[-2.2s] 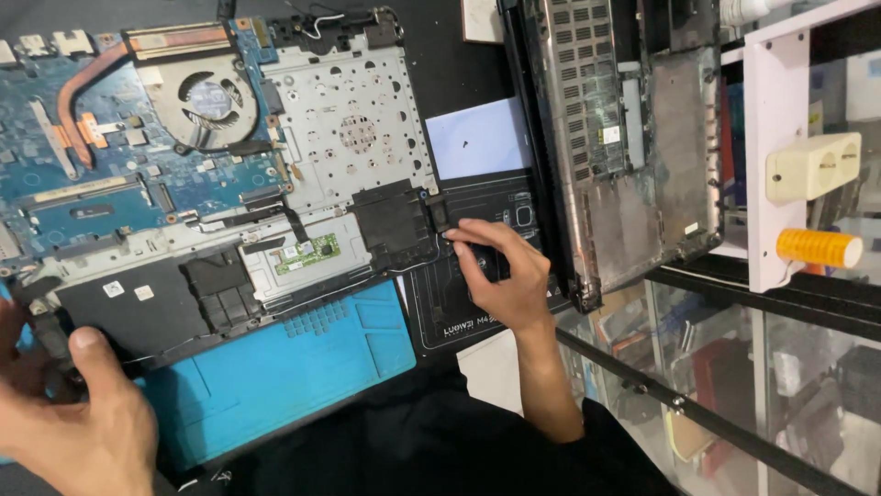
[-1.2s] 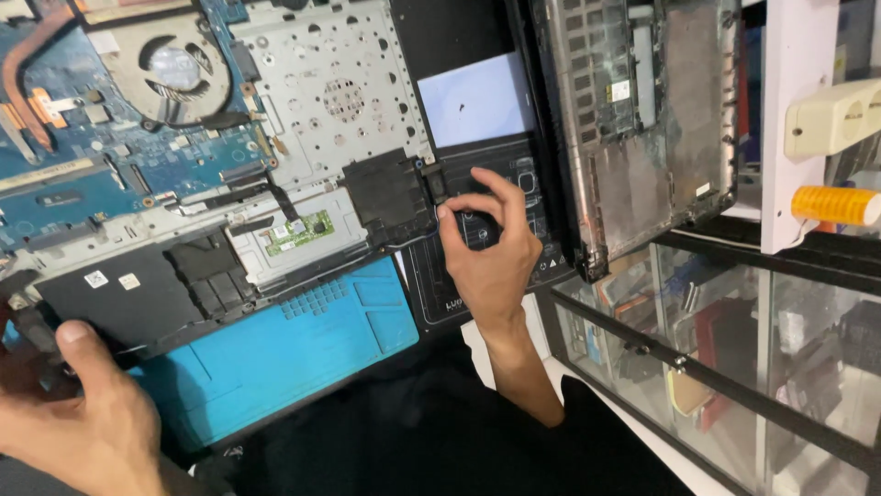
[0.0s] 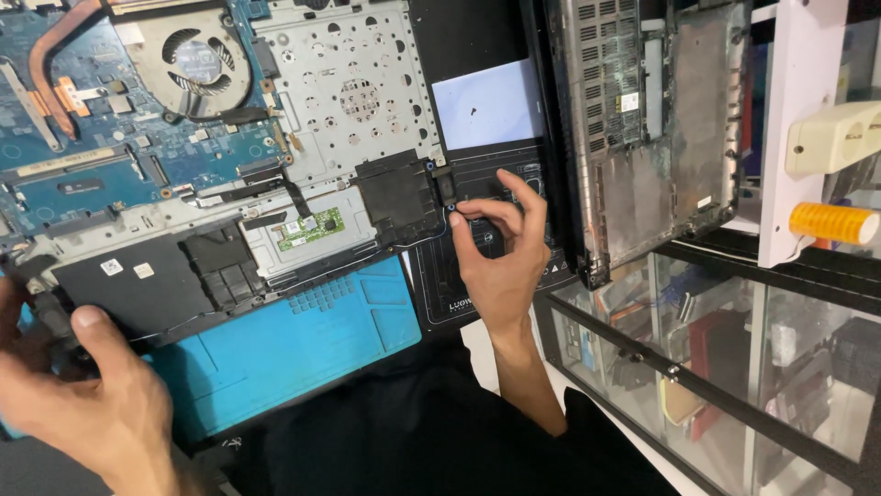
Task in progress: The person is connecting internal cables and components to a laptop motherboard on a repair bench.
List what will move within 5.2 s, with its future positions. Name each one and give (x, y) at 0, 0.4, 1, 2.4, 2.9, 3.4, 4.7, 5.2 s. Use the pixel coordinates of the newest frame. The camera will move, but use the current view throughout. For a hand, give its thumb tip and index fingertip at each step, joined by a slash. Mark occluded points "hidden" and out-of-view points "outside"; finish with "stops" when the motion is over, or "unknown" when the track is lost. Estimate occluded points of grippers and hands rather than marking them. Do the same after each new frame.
open laptop chassis with blue motherboard: (213, 154) (221, 158) (199, 161) (228, 169) (220, 167) stops
left hand: (90, 331)/(18, 301) (87, 326)/outside (45, 331)/outside (57, 331)/outside (18, 297)/outside (234, 255)/(211, 205) (266, 242)/(250, 197) (271, 242)/(237, 183)
right hand: (454, 216)/(500, 172) (474, 195)/(510, 149) (456, 194)/(485, 137) (454, 212)/(476, 173) (448, 170)/(456, 139) (306, 231)/(279, 177) (304, 226)/(273, 176) (304, 227)/(273, 187)

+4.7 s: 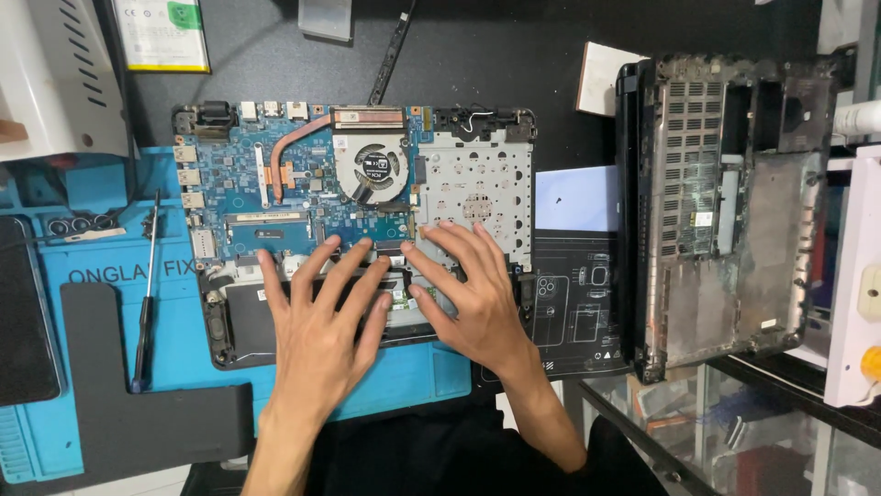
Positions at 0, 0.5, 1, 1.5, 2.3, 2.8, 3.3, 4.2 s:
left hand: (386, 299)/(384, 262) (390, 300)/(380, 251) (389, 298)/(378, 251) (384, 303)/(378, 256) (379, 299)/(366, 252) (377, 296)/(368, 251) (382, 299)/(378, 250) (380, 297)/(384, 252)

